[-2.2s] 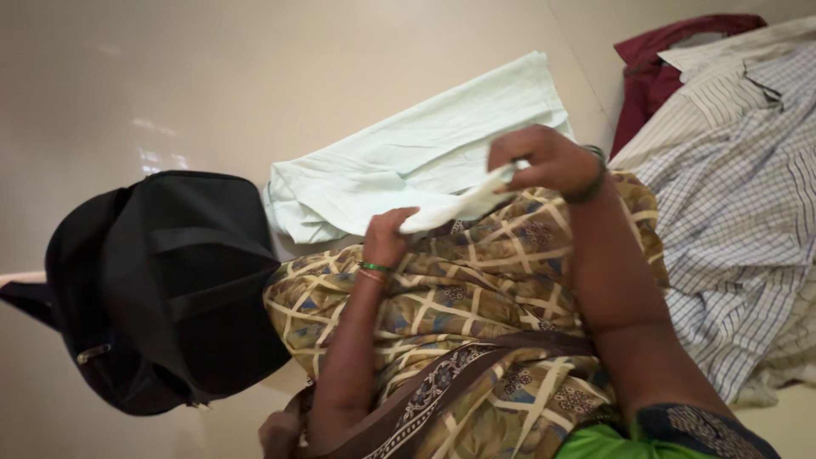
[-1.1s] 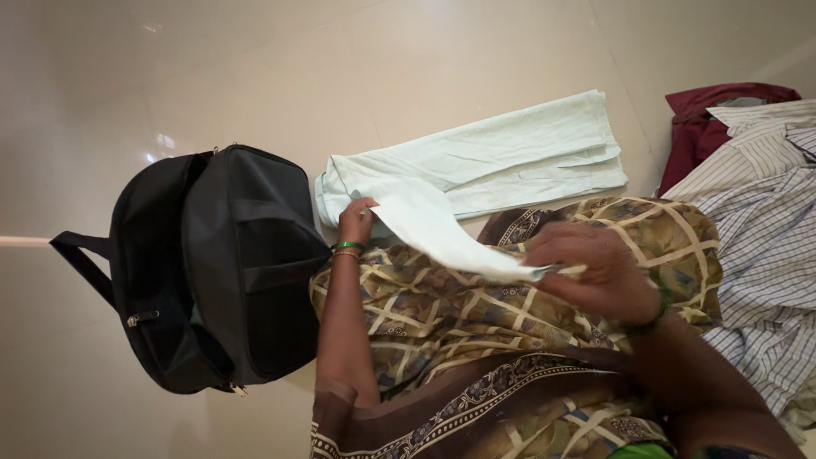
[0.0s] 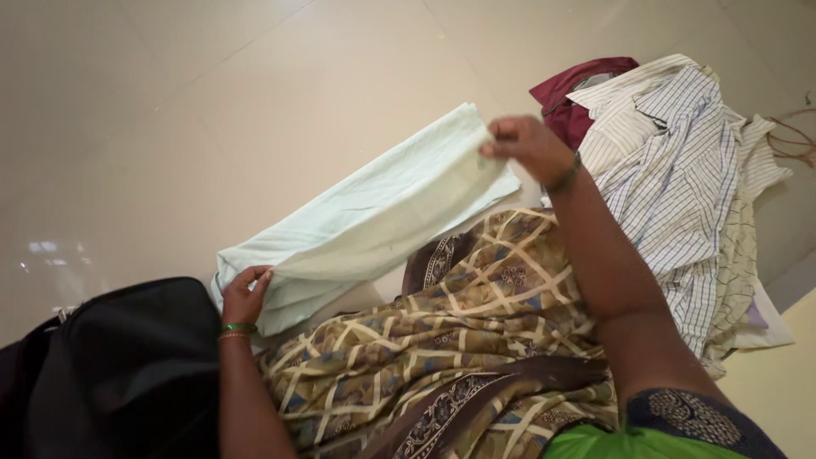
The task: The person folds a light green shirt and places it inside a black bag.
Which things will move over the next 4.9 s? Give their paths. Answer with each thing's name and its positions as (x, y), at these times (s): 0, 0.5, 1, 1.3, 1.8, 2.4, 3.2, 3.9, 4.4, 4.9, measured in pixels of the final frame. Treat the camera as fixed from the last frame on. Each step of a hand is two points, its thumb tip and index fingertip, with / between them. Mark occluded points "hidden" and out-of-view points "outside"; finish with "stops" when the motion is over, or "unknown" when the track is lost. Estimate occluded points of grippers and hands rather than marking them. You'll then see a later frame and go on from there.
light green shirt: (370, 223) (365, 216) (357, 217) (371, 216) (334, 218) (333, 220) (340, 220) stops
left hand: (269, 275)/(268, 269) (257, 259)/(251, 248) (242, 255)/(228, 241) (245, 238)/(239, 225) (231, 240)/(215, 226) (239, 241)/(227, 228) (239, 244)/(230, 230) (236, 243)/(228, 227) (251, 246)/(232, 237) (252, 250)/(245, 230)
right hand: (488, 152)/(484, 152) (471, 122)/(474, 113) (471, 110)/(470, 102) (490, 95)/(494, 87) (350, 234)/(353, 227) (360, 234)/(362, 229) (335, 260)/(339, 264) (349, 251)/(351, 253) (353, 268)/(357, 269) (339, 267)/(347, 250)

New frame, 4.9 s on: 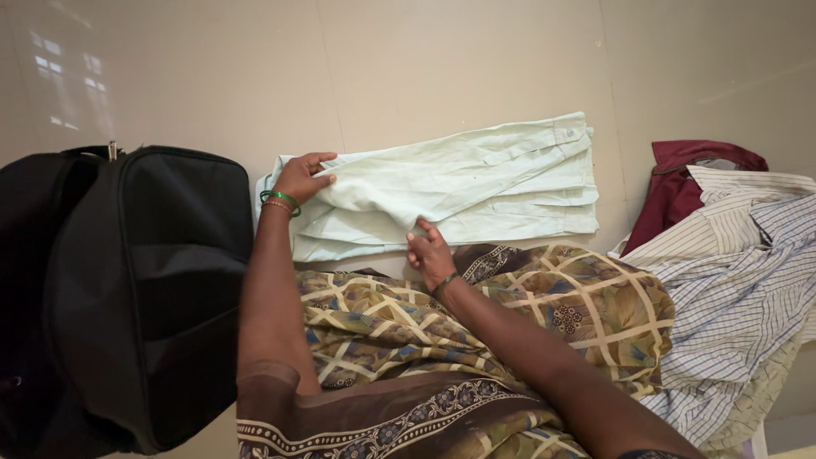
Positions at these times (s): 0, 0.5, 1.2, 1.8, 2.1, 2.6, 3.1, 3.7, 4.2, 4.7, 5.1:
left hand: (334, 179)/(334, 155) (333, 175)/(340, 151) (322, 166)/(315, 148) (329, 165)/(311, 147) (422, 171)/(410, 142) (430, 196)/(405, 161) (432, 232)/(440, 191) (452, 217)/(449, 180) (473, 216)/(466, 172) (409, 209)/(429, 174) (401, 223)/(416, 196)
right hand: (408, 236)/(417, 222) (394, 221)/(393, 234) (406, 258)/(406, 251) (413, 266)/(409, 262) (453, 170)/(451, 154) (575, 132)/(596, 120) (576, 152)/(590, 146) (591, 141)/(601, 130) (603, 128)/(609, 116) (609, 136)/(615, 122) (583, 166)/(588, 156)

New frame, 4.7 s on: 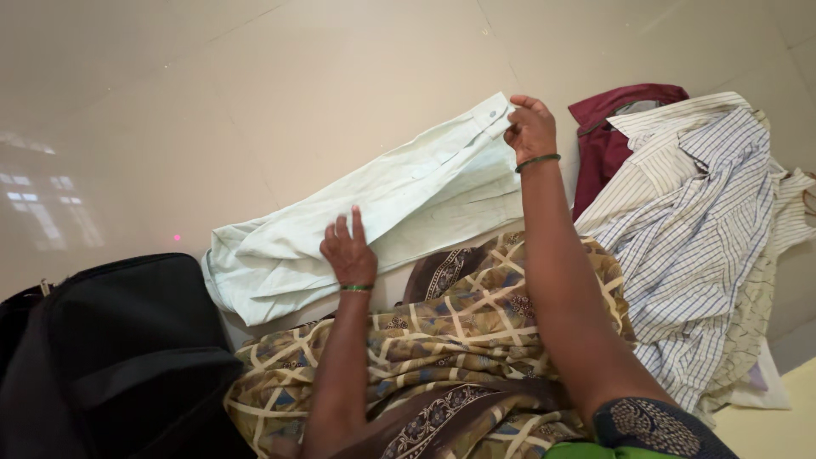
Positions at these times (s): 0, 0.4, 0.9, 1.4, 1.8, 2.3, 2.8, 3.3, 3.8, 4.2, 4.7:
light green shirt: (372, 214) (370, 219) (368, 215) (361, 220) (360, 219) (362, 217) (359, 221) stops
left hand: (351, 245)/(355, 208) (349, 260)/(353, 231) (368, 212)/(349, 189) (276, 222)/(243, 205) (365, 213)/(351, 187) (312, 218)/(281, 199) (415, 188)/(403, 159) (309, 211)/(282, 189) (311, 215)/(275, 194) (290, 224)/(259, 204) (292, 227)/(262, 207)
right hand: (513, 114)/(515, 97) (514, 142)/(517, 131) (422, 155)/(428, 131) (412, 166)/(427, 125) (371, 201)/(363, 170) (417, 163)/(425, 125) (418, 160)/(424, 125) (417, 160)/(423, 124) (416, 159)/(422, 124) (418, 158)/(423, 122) (408, 167)/(406, 163)

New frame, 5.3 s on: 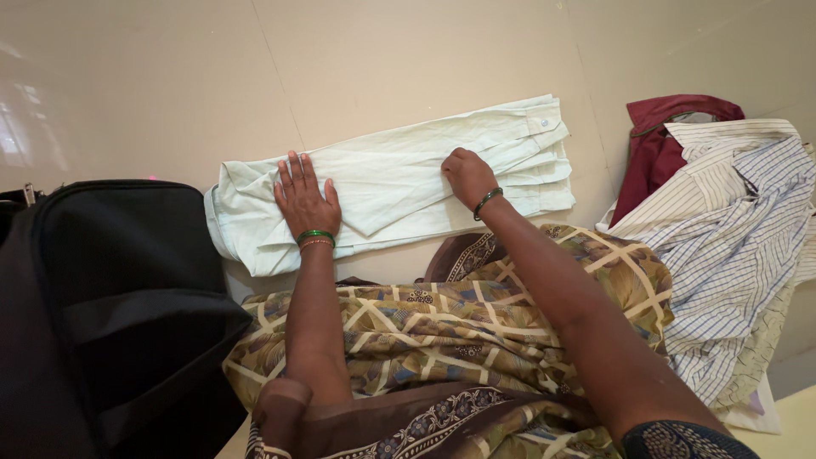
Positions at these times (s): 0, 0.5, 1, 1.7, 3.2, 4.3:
left hand: (328, 182)/(301, 154) (326, 180)/(299, 153) (326, 180)/(300, 153) (324, 179)/(296, 152) (296, 182)/(266, 156) (360, 199)/(348, 165)
right hand: (447, 169)/(445, 170) (451, 161)/(451, 160) (445, 168)/(446, 171) (419, 103)/(441, 57) (451, 163)/(468, 126) (360, 185)/(357, 153)

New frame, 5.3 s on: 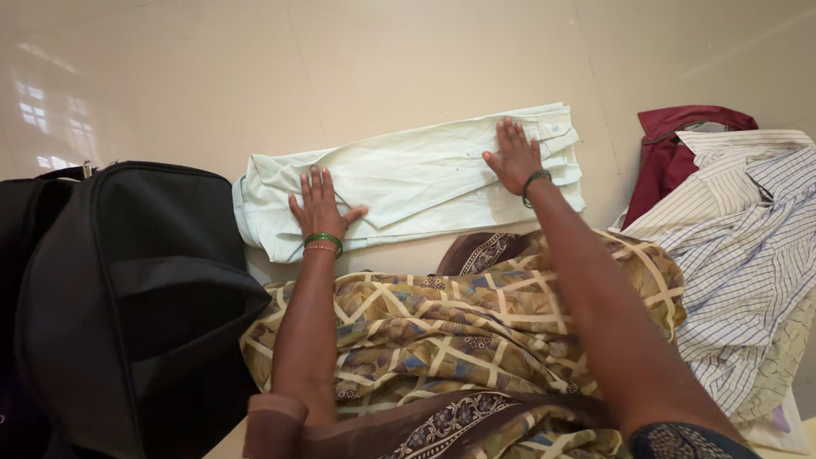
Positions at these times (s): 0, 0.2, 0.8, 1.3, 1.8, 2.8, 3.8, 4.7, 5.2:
light green shirt: (411, 182) (415, 182) (415, 186) (420, 183) (416, 184) (412, 183) (421, 185) (427, 175) (427, 178)
left hand: (367, 212)/(323, 169) (382, 187)/(355, 158) (419, 158)/(395, 127) (325, 170)/(291, 148) (344, 185)/(322, 159) (273, 151)/(267, 145) (301, 195)/(277, 172) (279, 228)/(264, 215) (275, 230)/(266, 221)
right hand: (486, 156)/(502, 122) (491, 161)/(505, 125) (491, 169)/(507, 134) (489, 167)/(506, 133) (487, 169)/(504, 134) (491, 164)/(509, 127) (496, 174)/(507, 136) (560, 144)/(595, 152) (547, 149)/(578, 154)

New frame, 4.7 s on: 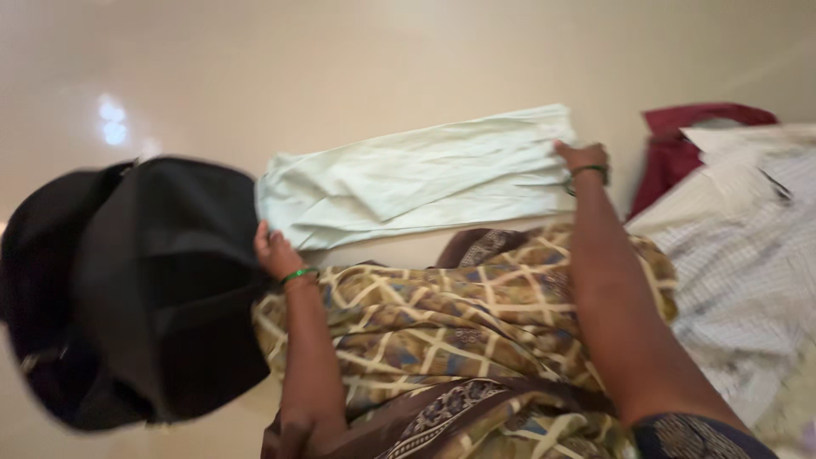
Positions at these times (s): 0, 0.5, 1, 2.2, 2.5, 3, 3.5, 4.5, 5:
light green shirt: (418, 179) (418, 181) (407, 185) (402, 182) (402, 178) (400, 181) (398, 183) (393, 176) (383, 179)
left hand: (278, 230)/(264, 218) (275, 233)/(267, 224) (271, 236)/(259, 229) (301, 214)/(287, 216) (302, 213)/(288, 215) (301, 214)/(282, 216) (295, 219)/(281, 210) (347, 200)/(348, 199) (340, 198)/(337, 196)
right hand: (553, 146)/(591, 153) (538, 151)/(572, 155) (538, 154)/(560, 159) (446, 154)/(448, 131) (355, 243)/(353, 218) (457, 164)/(468, 141) (490, 161)/(499, 160) (398, 152)/(403, 119) (370, 173)/(366, 157)

